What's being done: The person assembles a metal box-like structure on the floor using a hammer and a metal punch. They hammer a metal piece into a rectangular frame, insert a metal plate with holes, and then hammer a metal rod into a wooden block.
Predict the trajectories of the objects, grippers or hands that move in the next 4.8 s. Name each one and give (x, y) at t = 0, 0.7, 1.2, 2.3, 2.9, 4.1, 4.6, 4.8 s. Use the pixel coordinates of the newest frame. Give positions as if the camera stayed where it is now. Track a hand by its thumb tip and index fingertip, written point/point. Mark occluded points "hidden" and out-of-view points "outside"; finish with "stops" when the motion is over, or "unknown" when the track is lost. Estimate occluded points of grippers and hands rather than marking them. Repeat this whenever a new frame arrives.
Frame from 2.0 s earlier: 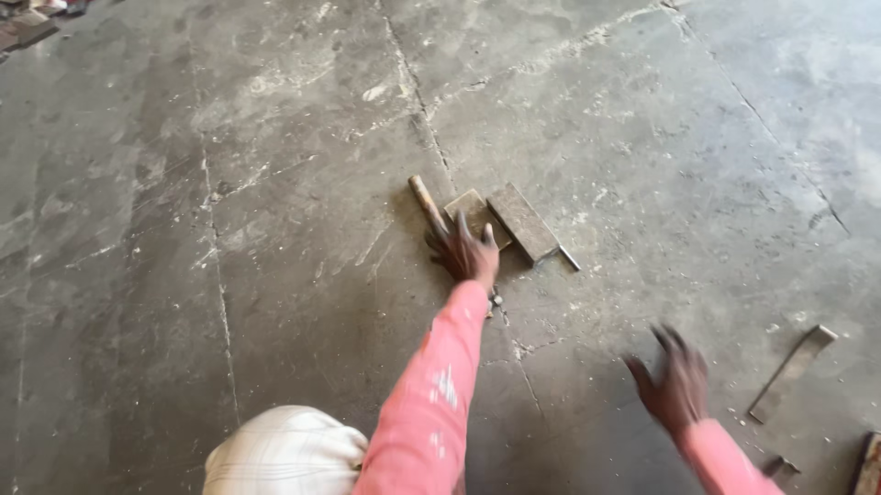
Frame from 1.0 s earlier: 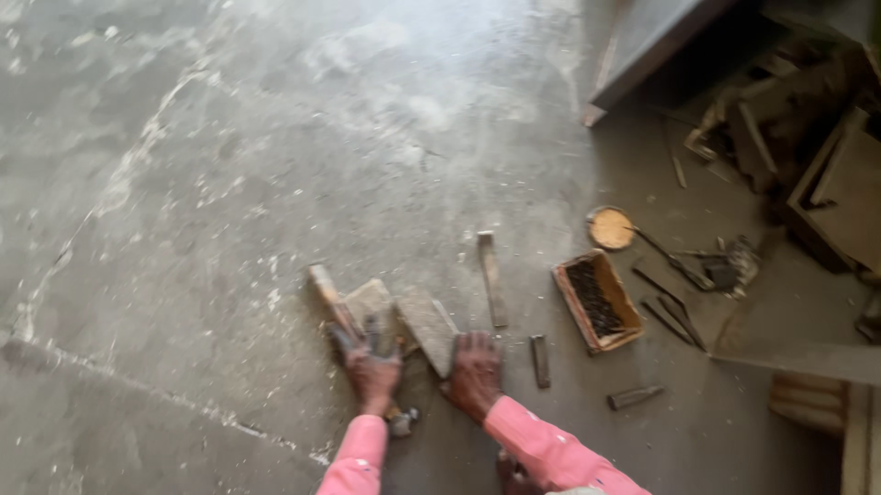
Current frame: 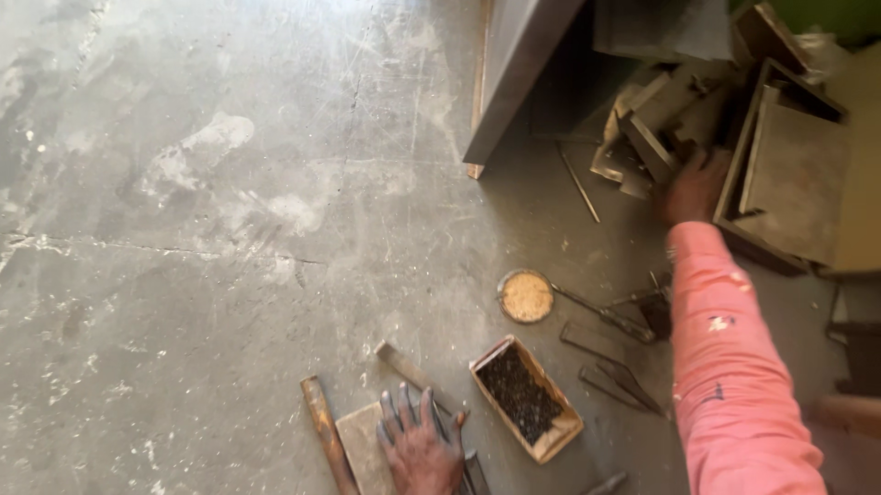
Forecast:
long sheet-metal tray with notched side: hidden (668, 155) (656, 412) outside outside outside stops
shallow brownish sheet-metal lid: (661, 117) (633, 151) (570, 315) outside outside outside outside outside
left hand: (461, 417)/(424, 389) (462, 415)/(426, 395) (459, 424)/(425, 401) outside outside outside outside outside
right hand: (650, 185)/(702, 148) (640, 239)/(652, 218) (600, 403)/(616, 400) outside (327, 451)/(302, 449) outside (519, 400)/(524, 405) (570, 308)/(584, 301)

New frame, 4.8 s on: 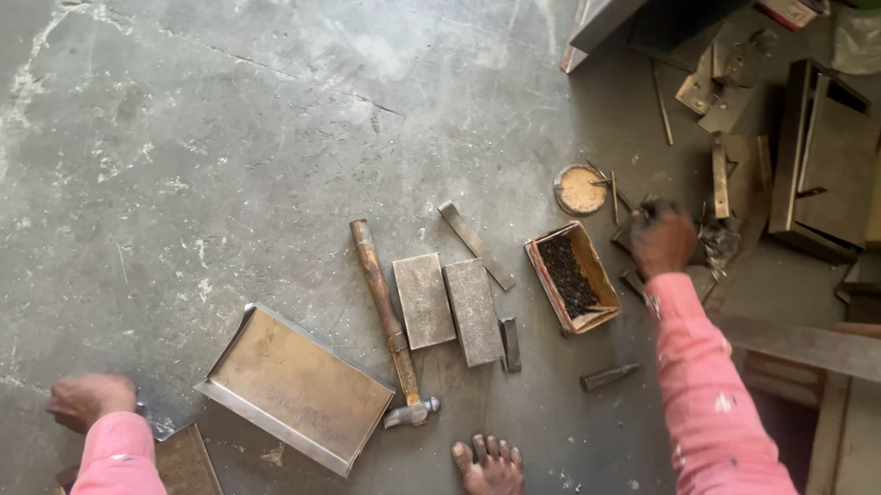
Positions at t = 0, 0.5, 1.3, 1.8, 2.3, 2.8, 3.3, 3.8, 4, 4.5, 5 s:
shallow brownish sheet-metal lid: (297, 389) (297, 389) (297, 389) (297, 389) (297, 389) (297, 389) (297, 389) (297, 389) (297, 389) (292, 381) (135, 355)
notched sheet-metal plate: (732, 179) (732, 179) (732, 179) (732, 179) (732, 179) (732, 179) (732, 179) (732, 179) (732, 179) (553, 263) (384, 343)
small metal latch bar with holes: (165, 391) (237, 385) (369, 373) (409, 372) (535, 410) (652, 408) stops
small metal latch bar with holes: hidden (631, 186) (495, 312) (494, 310) (615, 385) hidden hidden hidden hidden hidden hidden
left hand: (91, 383)/(83, 392) (164, 348)/(173, 331) (362, 341)/(368, 334) (383, 340)/(409, 329) (541, 418)/(541, 397) (631, 425)/(618, 397) (469, 398)/(473, 377) (403, 399)/(405, 380) (391, 393)/(389, 372) (400, 427)/(361, 378) (282, 405)/(251, 388)
right hand: (634, 209)/(648, 205) (629, 203)/(630, 209) (514, 308)/(522, 320) (515, 302)/(519, 317) (628, 408)/(633, 410) (695, 419)/(703, 421) (664, 229)/(666, 198) (650, 276)/(652, 266) (710, 234)/(738, 218) (464, 451)/(483, 438) (416, 385)/(409, 378)

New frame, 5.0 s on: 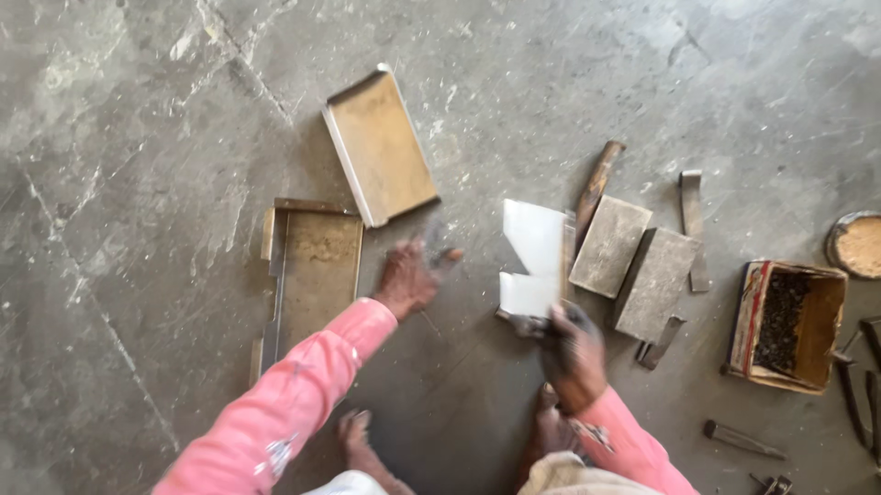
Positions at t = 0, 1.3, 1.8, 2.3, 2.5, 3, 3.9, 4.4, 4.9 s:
ball-peen hammer with wooden handle: (582, 220) (582, 220) (563, 275) (574, 248) (546, 228) (537, 236) (528, 262) (538, 277) (537, 291)
thick steel block: (655, 285) (502, 194) (493, 200) stops
notched sheet-metal plate: (537, 261) (433, 207) (494, 187) (499, 194) (500, 195) (497, 198) (498, 207) (505, 209) (504, 202)
left hand: (447, 249)/(430, 221) (422, 241)/(421, 237) (484, 214)/(484, 216) (494, 233)/(489, 222) (493, 236)/(489, 223) (496, 229)/(489, 226) (481, 138)/(476, 142) (493, 150)/(492, 152) (495, 141)/(499, 147)
right hand: (554, 309)/(550, 300) (507, 221)/(515, 173) (571, 278)/(556, 254) (567, 275)/(589, 217) (540, 245)/(559, 190) (531, 253)/(543, 202) (527, 282)/(540, 234) (534, 298)/(545, 249) (534, 319)/(546, 271)

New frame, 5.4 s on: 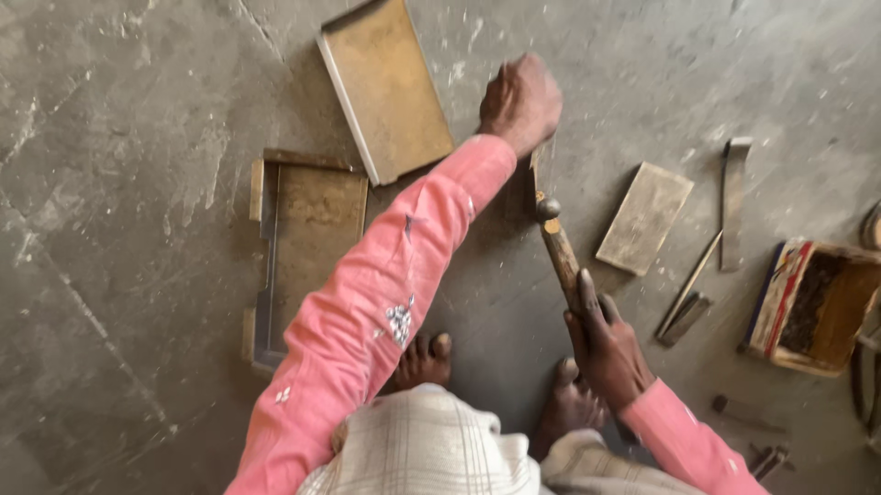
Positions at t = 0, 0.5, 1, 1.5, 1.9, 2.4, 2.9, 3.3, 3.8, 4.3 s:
ball-peen hammer with wooden handle: (577, 292) (576, 362) (563, 356) stops
long sheet-metal tray with notched side: (310, 245) (310, 245) (310, 245) (310, 245) (310, 245) (310, 245) (314, 271) (297, 236) (281, 235) (281, 235)
notched sheet-metal plate: (535, 168) (520, 188) (561, 272) (569, 292) (560, 285) (572, 294) (626, 302) (447, 282) (296, 257) (293, 283)
left hand: (547, 86)/(542, 95) (506, 121)/(494, 79) (544, 255)/(519, 215) (542, 280)/(524, 272) (533, 269)/(520, 262) (486, 248)/(479, 232) (270, 205)/(256, 203) (227, 209)/(191, 206) (312, 247)/(305, 237) (279, 307)/(218, 274)
right hand: (568, 321)/(586, 273) (566, 347)/(574, 313) (604, 262)/(607, 261) (599, 281)/(605, 279) (591, 285)/(598, 279) (618, 305)/(627, 307) (658, 304)/(666, 303) (524, 297)/(517, 283) (443, 267)/(440, 232) (484, 299)/(478, 283)

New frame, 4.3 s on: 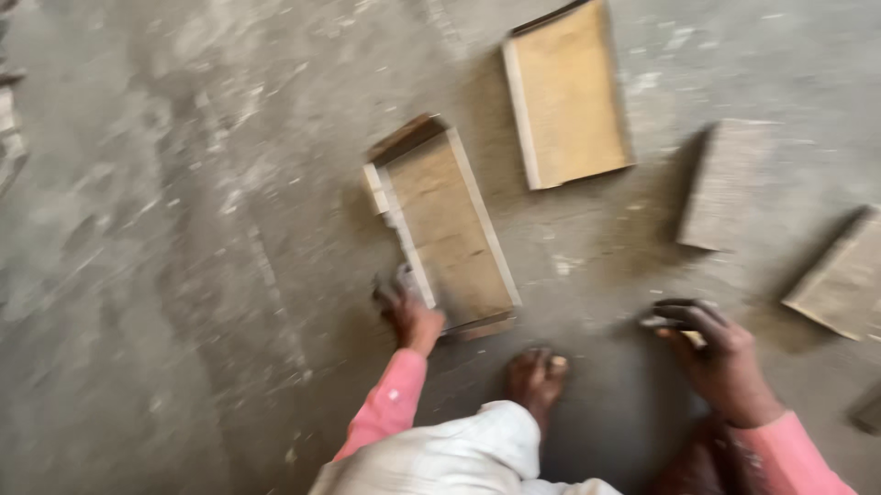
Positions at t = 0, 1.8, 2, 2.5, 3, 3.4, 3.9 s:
ball-peen hammer with wooden handle: (721, 407) (721, 407) (721, 407) (721, 407) (707, 399) (824, 320) (802, 253)
notched sheet-metal plate: hidden hidden outside (821, 342) (730, 188) (710, 191) (709, 190)
left hand: (423, 292)/(381, 252) (628, 275)/(604, 222) (649, 256)/(639, 185) (719, 296)/(709, 283) (705, 230)/(698, 212) (693, 231)/(683, 228) (699, 229)/(685, 230)
right hand: (647, 326)/(644, 308) outside outside outside (699, 437)/(724, 401) (775, 355)/(833, 302) (763, 296)/(804, 236)

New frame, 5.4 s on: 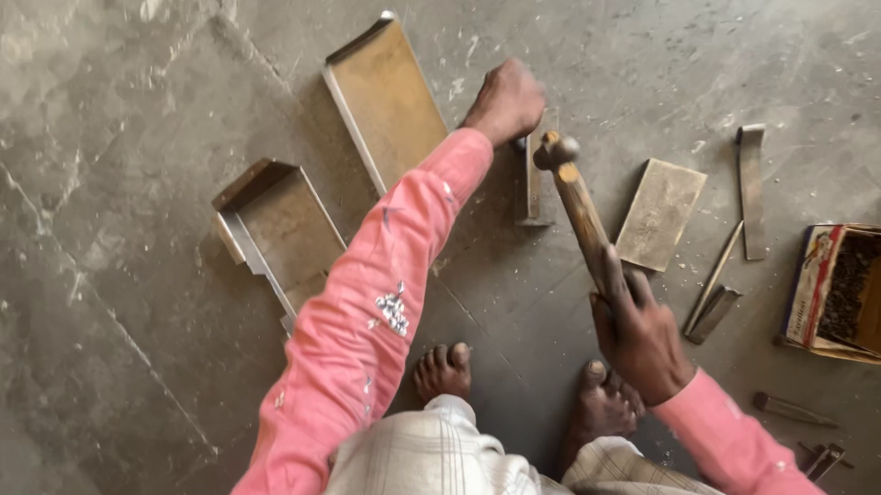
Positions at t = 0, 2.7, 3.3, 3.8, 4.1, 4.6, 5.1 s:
ball-peen hammer with wooden handle: (599, 261) (527, 312) outside (817, 250) (790, 253) (773, 312) (560, 307)
shallow brownish sheet-metal lid: (385, 103) (406, 83) (535, 150) (543, 155) (546, 151) (506, 142) (357, 134)
left hand: (529, 91)/(528, 96) (358, 71)/(350, 65) (499, 138)/(494, 128) (491, 145)/(495, 138) (496, 146)/(500, 139) (474, 145)/(473, 145) (347, 54)/(357, 30)
right hand: (592, 294)/(608, 241) (682, 322)/(723, 248) outside (846, 348)/(860, 247) (808, 345)/(840, 254) (729, 342)/(796, 286) (559, 339)/(573, 294)

